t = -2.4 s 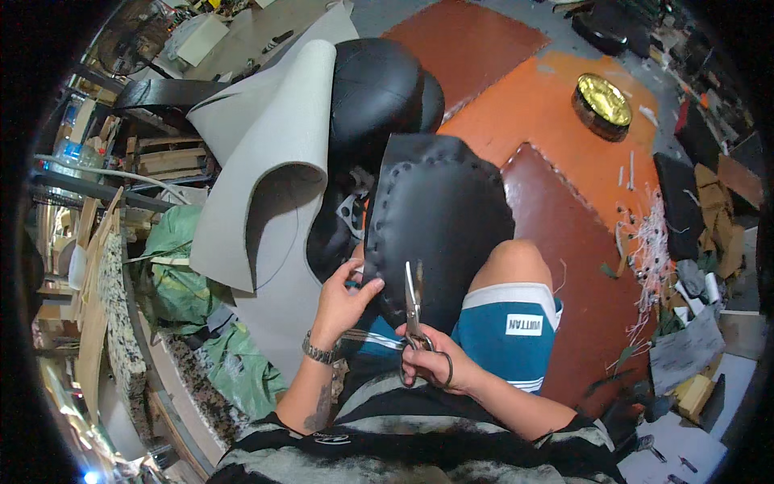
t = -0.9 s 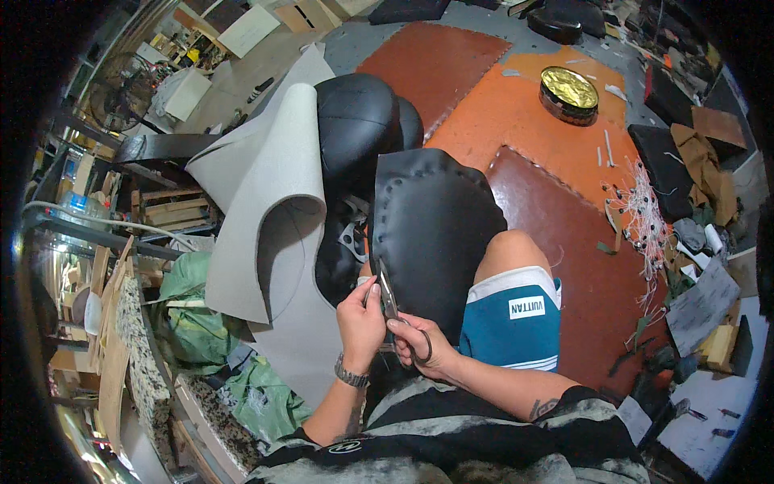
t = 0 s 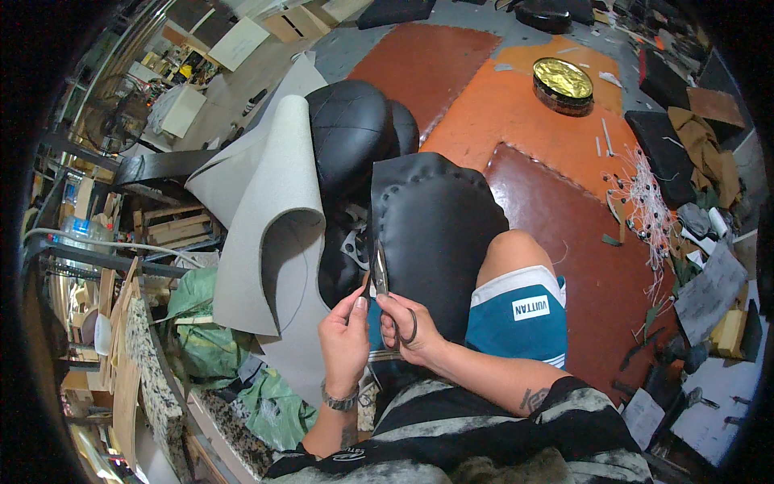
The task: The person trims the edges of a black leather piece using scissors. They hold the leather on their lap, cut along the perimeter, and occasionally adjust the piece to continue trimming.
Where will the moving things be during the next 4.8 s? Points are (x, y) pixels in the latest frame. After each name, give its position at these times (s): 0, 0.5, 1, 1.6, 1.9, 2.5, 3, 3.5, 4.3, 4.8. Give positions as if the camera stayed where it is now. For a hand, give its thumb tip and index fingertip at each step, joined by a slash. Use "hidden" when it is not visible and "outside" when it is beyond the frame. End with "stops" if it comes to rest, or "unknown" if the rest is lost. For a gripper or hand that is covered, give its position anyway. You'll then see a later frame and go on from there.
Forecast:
metal scissors: (383, 288) (381, 268) (464, 284) (463, 324) (445, 343) (436, 345) (429, 340) (420, 337) (417, 332) (413, 332)
black leather-covered pad: (433, 244) (434, 243) (436, 247) (437, 264) (432, 264) (432, 266) (432, 264) stops
left hand: (361, 297)/(365, 287) (346, 296)/(352, 284) (360, 209)/(374, 221) (411, 305)/(373, 276) (398, 334)/(392, 320) (393, 324)/(392, 321) (391, 327)/(392, 324) (379, 324)/(382, 323) stops
right hand: (381, 295)/(374, 301) (372, 275)/(376, 288) (448, 293)/(449, 289) (458, 342)/(455, 313) (452, 355)/(437, 343) (441, 353)/(426, 347) (430, 352)/(418, 339) (423, 352)/(413, 335) (419, 346)/(410, 327) (411, 347)/(407, 327)

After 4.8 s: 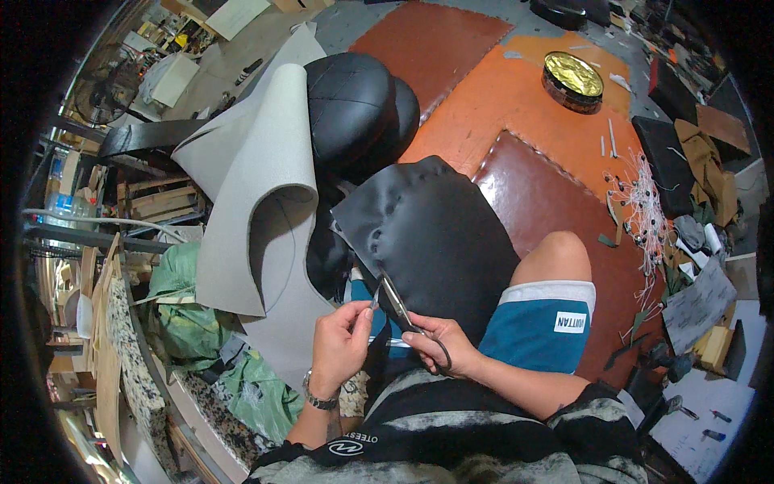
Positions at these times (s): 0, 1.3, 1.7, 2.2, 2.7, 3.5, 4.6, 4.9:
metal scissors: (405, 321) (415, 321) (404, 316) (404, 316) (402, 311) (386, 301) (543, 301) (443, 326)
black leather-covered pad: (432, 247) (431, 249) (432, 248) (432, 247) (430, 247) (430, 247) (438, 274) (415, 231)
left hand: (368, 312)/(372, 308) (377, 275)/(377, 279) (378, 280)/(377, 284) (370, 274)/(370, 279) (369, 272)/(372, 274) (364, 272)/(367, 273) (390, 292)/(388, 276) (365, 235)/(370, 232)
right hand: (403, 337)/(399, 315) (419, 343)/(408, 335) (407, 336)/(396, 327) (404, 338)/(396, 326) (407, 334)/(393, 322) (383, 315)/(374, 314) (510, 309)/(536, 289) (441, 357)/(436, 336)

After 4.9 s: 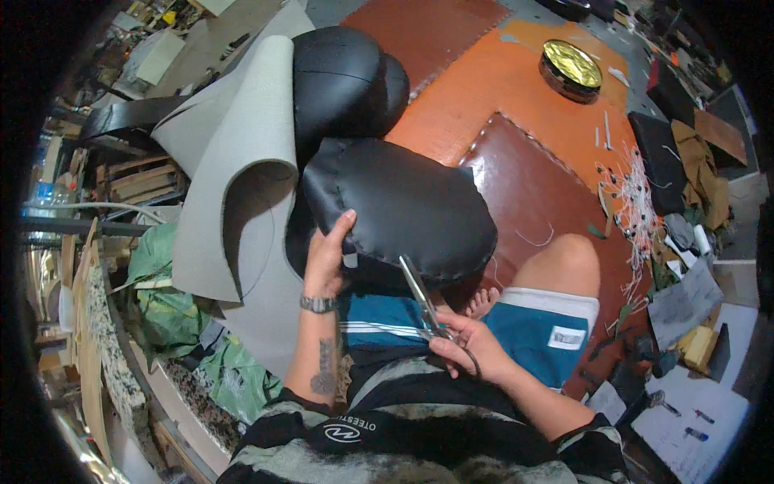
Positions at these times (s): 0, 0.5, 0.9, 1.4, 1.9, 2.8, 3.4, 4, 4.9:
metal scissors: (429, 313) (391, 303) (386, 297) (377, 299) (356, 285) (345, 259) (388, 267) (427, 300) (400, 298)
black leather-covered pad: (402, 212) (386, 212) (383, 208) (385, 211) (384, 207) (388, 207) (391, 212) (414, 226) (411, 215)
left hand: (349, 215)/(354, 212) (334, 254)/(331, 257) (323, 236)/(311, 247) (311, 230)/(311, 228) (310, 231)/(308, 231) (306, 226)/(309, 218) (336, 229)/(334, 244) (354, 261)/(337, 250) (348, 248)/(356, 252)
right hand: (428, 346)/(422, 322) (397, 323)/(384, 313) (392, 320)/(378, 310) (391, 318)/(371, 314) (365, 302)/(346, 299) (346, 271)/(341, 278) (386, 286)/(376, 281) (428, 323)/(420, 309) (408, 315)/(393, 311)

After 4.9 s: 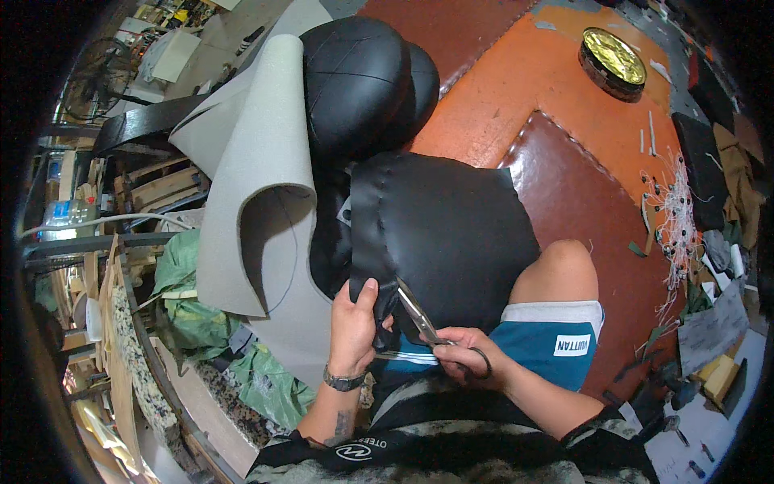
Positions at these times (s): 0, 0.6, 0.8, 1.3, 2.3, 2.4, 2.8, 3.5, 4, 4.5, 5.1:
metal scissors: (427, 330) (415, 325) (415, 326) (421, 329) (402, 312) (398, 307) (400, 296) (467, 322) (504, 308) (523, 310) (525, 310)
black leather-covered pad: (441, 242) (442, 245) (443, 245) (442, 248) (441, 248) (440, 247) (442, 245) (438, 263) (458, 266) (470, 272) (473, 269)
left hand: (373, 279)/(381, 282) (374, 276)/(382, 279) (372, 274)/(380, 281) (375, 262)/(385, 272) (365, 271)/(389, 278) (361, 269)/(384, 275) (352, 259)/(365, 268) (399, 275)/(380, 250) (440, 250)/(385, 217) (460, 249)/(401, 217) (465, 247)/(406, 211)
right hand: (434, 350)/(419, 341) (422, 347)/(408, 345) (421, 348)/(407, 346) (427, 356)/(411, 345) (406, 332)/(401, 338) (400, 325)/(402, 338) (398, 313)/(392, 324) (455, 356)/(460, 318) (492, 346)/(524, 302) (503, 349)/(537, 306) (502, 350)/(538, 310)

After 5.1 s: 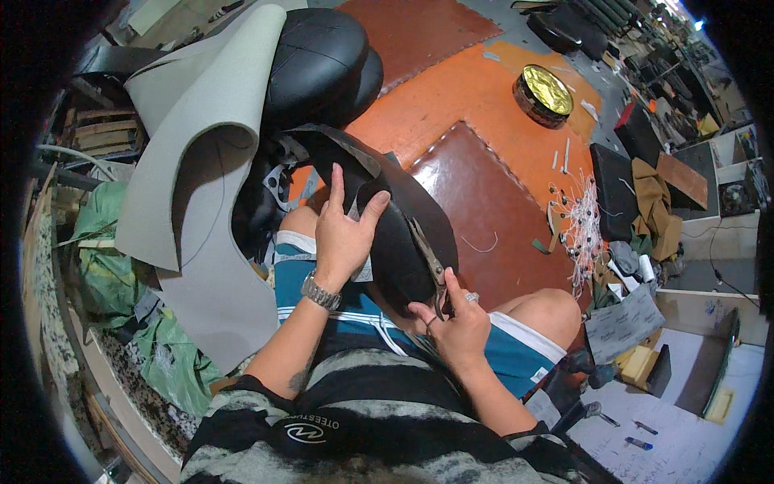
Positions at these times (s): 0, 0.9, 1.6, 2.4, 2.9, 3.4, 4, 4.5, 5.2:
metal scissors: (435, 269) (437, 264) (437, 262) (435, 261) (452, 294) (392, 303) (386, 312) (372, 314) (371, 312)
black leather-covered pad: (389, 224) (391, 222) (390, 220) (388, 219) (375, 225) (361, 227) (358, 218) stops
left hand: (386, 198)/(336, 169) (392, 200)/(339, 166) (390, 198)/(336, 168) (388, 199)/(336, 170) (355, 232)/(313, 198) (331, 262)/(317, 261) (320, 255)/(330, 258) (320, 255)/(329, 254) (317, 244)/(324, 254)
right hand: (414, 309)/(449, 267) (415, 304)/(450, 264) (416, 301)/(449, 263) (413, 301)/(447, 261) (432, 301)/(457, 265) (405, 323)/(382, 316) (404, 318)/(419, 337) (392, 316)/(370, 326) (399, 310)/(366, 325)

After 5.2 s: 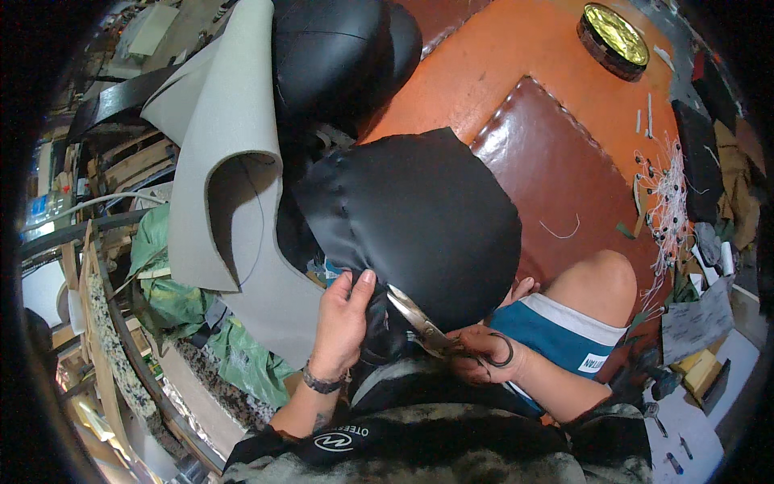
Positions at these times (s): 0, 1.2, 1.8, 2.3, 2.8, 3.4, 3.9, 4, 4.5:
metal scissors: (432, 334) (427, 328) (424, 330) (408, 321) (399, 314) (396, 311) (403, 307) (399, 304) (384, 291)
left hand: (367, 270)/(377, 276) (345, 276)/(362, 282) (348, 289)/(359, 298) (351, 294)/(361, 310) (345, 293)/(356, 311) (333, 292)/(342, 308) (349, 259)/(357, 274) (348, 260)/(358, 272) (344, 261)/(361, 259)
right hand: (461, 335)/(427, 345) (447, 333)/(428, 352) (444, 338)/(415, 343) (425, 334)/(416, 347) (412, 328)/(418, 349) (410, 318)/(415, 346) (415, 319)/(405, 338) (414, 315)/(411, 336) (393, 301)/(403, 329)

